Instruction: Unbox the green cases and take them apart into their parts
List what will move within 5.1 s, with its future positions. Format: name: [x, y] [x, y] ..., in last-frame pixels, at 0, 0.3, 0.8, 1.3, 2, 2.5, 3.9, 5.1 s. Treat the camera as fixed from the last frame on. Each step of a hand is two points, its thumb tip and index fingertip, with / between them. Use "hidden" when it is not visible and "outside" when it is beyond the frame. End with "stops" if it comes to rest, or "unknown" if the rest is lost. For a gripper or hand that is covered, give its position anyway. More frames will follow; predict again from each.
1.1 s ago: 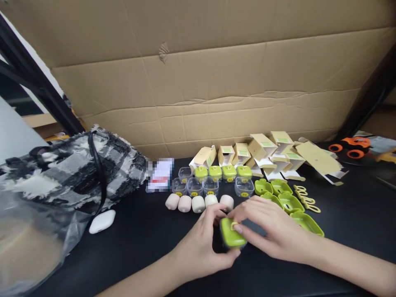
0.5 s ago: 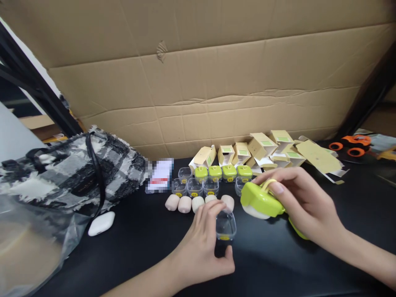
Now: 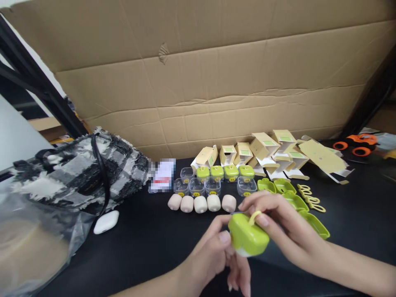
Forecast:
green case lid: [249, 233] [240, 229] [208, 202] [201, 194] [200, 195] [226, 220] [268, 185] [237, 222]
clear case base: [244, 236] [259, 244] [248, 238] [253, 238] [231, 181] [229, 185] stops
white roller: [243, 252] hidden hidden hidden hidden [216, 220] [247, 208] [244, 197]
yellow loop: [254, 218] [245, 217] [216, 187] [208, 180] [206, 182] [233, 210] hidden [246, 213]
left hand: [224, 226]/[241, 226] [233, 224]/[249, 223] [204, 202]/[212, 208] [198, 193]/[208, 199] [198, 196]/[203, 201] [234, 225]/[231, 218] [252, 216]/[250, 201] [239, 223]/[230, 221]
right hand: [259, 217]/[255, 218] [251, 216]/[243, 216] [260, 264]/[249, 228] [272, 262]/[238, 218] [230, 191]/[226, 175] [234, 219]/[224, 197] [265, 199]/[266, 167] [238, 243]/[228, 215]

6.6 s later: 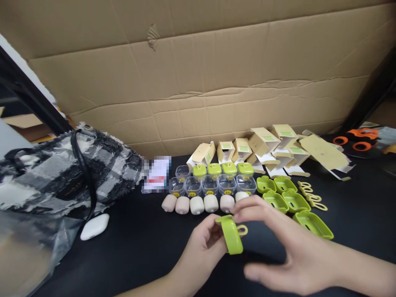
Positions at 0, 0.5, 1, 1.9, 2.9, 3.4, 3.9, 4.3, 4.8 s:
green case lid: [231, 234] [281, 238] [290, 228] [292, 237] stops
yellow loop: [241, 230] [240, 237] [246, 242] [309, 184] [309, 186] stops
green case lid: [245, 168] [245, 168] [245, 168] [245, 168] [248, 158] [239, 235] [240, 236] [240, 236] [235, 236]
clear case base: hidden hidden hidden hidden [248, 167] [232, 247] [232, 248] [232, 247] [226, 245]
yellow loop: hidden hidden hidden hidden [250, 153] [240, 229] [241, 233] stops
clear case base: [246, 184] [246, 184] [246, 184] [246, 184] [246, 184] [246, 184] [246, 179] [245, 174] [247, 179]
left hand: [244, 235]/[238, 231] [244, 233]/[235, 238] [247, 242]/[237, 245] [248, 242]/[246, 246] [242, 247]/[246, 252] [241, 257]/[232, 220] [240, 258]/[234, 224] [239, 259]/[235, 225] [241, 261]/[232, 222]
right hand: [245, 260]/[233, 232] [283, 253]/[283, 247] [296, 245]/[283, 226] [307, 180]/[304, 182] [252, 155]/[251, 157] [244, 209]/[241, 212] [250, 180]/[251, 183] [247, 173]/[246, 176] [243, 244]/[243, 240]

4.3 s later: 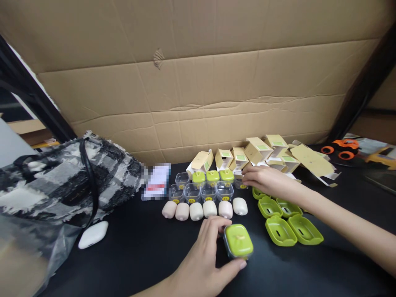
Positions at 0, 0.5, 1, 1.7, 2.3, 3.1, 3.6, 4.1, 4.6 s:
green case lid: [238, 241] [233, 240] [248, 215] [215, 233] [223, 266] [231, 244] [235, 243] [235, 246] [268, 188]
clear case base: [231, 252] [225, 251] [234, 241] [240, 243] [244, 184] [241, 189] stops
white roller: hidden hidden [240, 228] hidden hidden [216, 249] [224, 244] [227, 252] [224, 244]
yellow loop: [238, 238] [238, 238] [254, 202] [226, 223] [234, 267] [243, 235] hidden hidden hidden
left hand: [238, 263]/[233, 230] [239, 265]/[230, 226] [232, 259]/[229, 216] [201, 216]/[236, 231] [204, 237]/[243, 269] [218, 233]/[241, 241] [244, 250]/[243, 233] [251, 264]/[242, 232] [245, 276]/[224, 237]
right hand: [244, 180]/[243, 183] [240, 246]/[240, 243] [253, 205]/[252, 207] [247, 252]/[239, 235] [252, 186]/[251, 191] [249, 195]/[238, 192] [239, 262]/[224, 238] [254, 275]/[224, 255] [261, 200]/[263, 177]

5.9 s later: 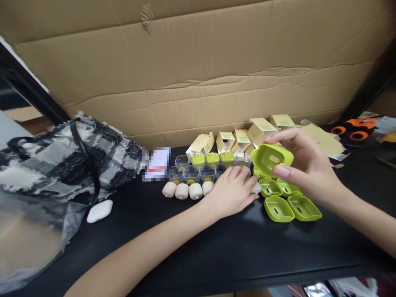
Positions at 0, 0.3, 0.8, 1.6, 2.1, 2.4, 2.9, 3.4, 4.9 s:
green case lid: [272, 160] [246, 188] [219, 210] [232, 227] [271, 160] [265, 168] stops
yellow loop: [274, 159] [259, 185] [231, 204] [229, 214] [229, 221] [229, 222] [233, 222] [319, 198] [312, 193]
left hand: [258, 194]/[256, 181] [242, 200]/[242, 208] [230, 213]/[227, 206] [236, 230]/[229, 229] [231, 221]/[223, 225] [232, 222]/[223, 225] [236, 228]/[230, 229] [232, 222]/[234, 231] [232, 231]/[236, 240]
right hand: [265, 167]/[268, 147] [244, 205]/[249, 179] [231, 210]/[229, 208] [235, 239]/[217, 227] [278, 169]/[279, 169] [268, 174]/[266, 171] [238, 227]/[233, 223] [322, 195]/[317, 199] [228, 146]/[228, 147]

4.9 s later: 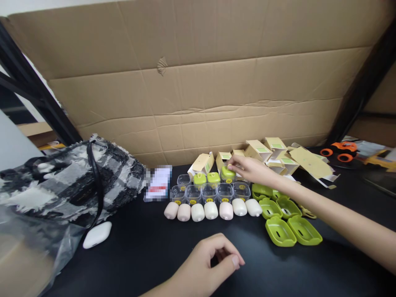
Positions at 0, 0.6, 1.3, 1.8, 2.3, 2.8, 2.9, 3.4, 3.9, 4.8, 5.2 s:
green case lid: [228, 172] [237, 248] [274, 194] [283, 186] [269, 201] [237, 235] [240, 240] [237, 242] [238, 243] [248, 248] [239, 232]
clear case base: [228, 180] [228, 188] [230, 202] [226, 175] [228, 175] [227, 179] stops
pale pink roller: hidden hidden [268, 206] [278, 198] [264, 213] [234, 239] [229, 243] [233, 250] [233, 251] [162, 208] [162, 207]
yellow loop: [230, 167] [237, 234] [280, 179] [289, 171] [269, 187] [244, 222] [246, 230] hidden hidden hidden [249, 226]
left hand: [238, 256]/[242, 266] [240, 271]/[232, 228] [224, 190]/[227, 188] [228, 164]/[226, 160] [228, 162]/[229, 162] [238, 236]/[236, 230] [244, 249]/[231, 235] [253, 256]/[228, 234] [252, 260]/[231, 227] [161, 213]/[166, 199] [245, 236]/[245, 232]
right hand: [229, 166]/[229, 167] [239, 237]/[238, 241] [278, 182]/[277, 183] [287, 174]/[285, 177] [268, 188]/[269, 193] [245, 246]/[236, 225] [245, 264]/[228, 231] [258, 268]/[221, 233] [257, 266]/[223, 242] [253, 273]/[236, 228] [241, 252]/[235, 219]

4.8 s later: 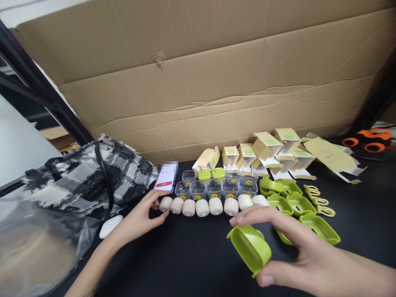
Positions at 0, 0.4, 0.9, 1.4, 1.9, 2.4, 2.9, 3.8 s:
green case lid: [250, 248] [242, 230] [228, 230] [233, 240] [276, 213] [282, 199] [282, 203] [282, 203]
yellow loop: hidden [253, 224] [238, 225] [242, 235] [235, 234] [239, 238] [244, 244] hidden
left hand: [166, 209]/[170, 194] [248, 234]/[249, 230] [240, 233]/[235, 230] [241, 242]/[237, 234] [239, 239]/[231, 241] [241, 243]/[234, 244] [244, 249]/[240, 250] [240, 243]/[241, 240]
right hand: [255, 274]/[237, 227] [244, 251]/[237, 218] [239, 227]/[241, 231] [242, 260]/[223, 221] [284, 230]/[287, 223] [288, 209]/[289, 208] [255, 248]/[250, 239] [289, 175]/[282, 174]

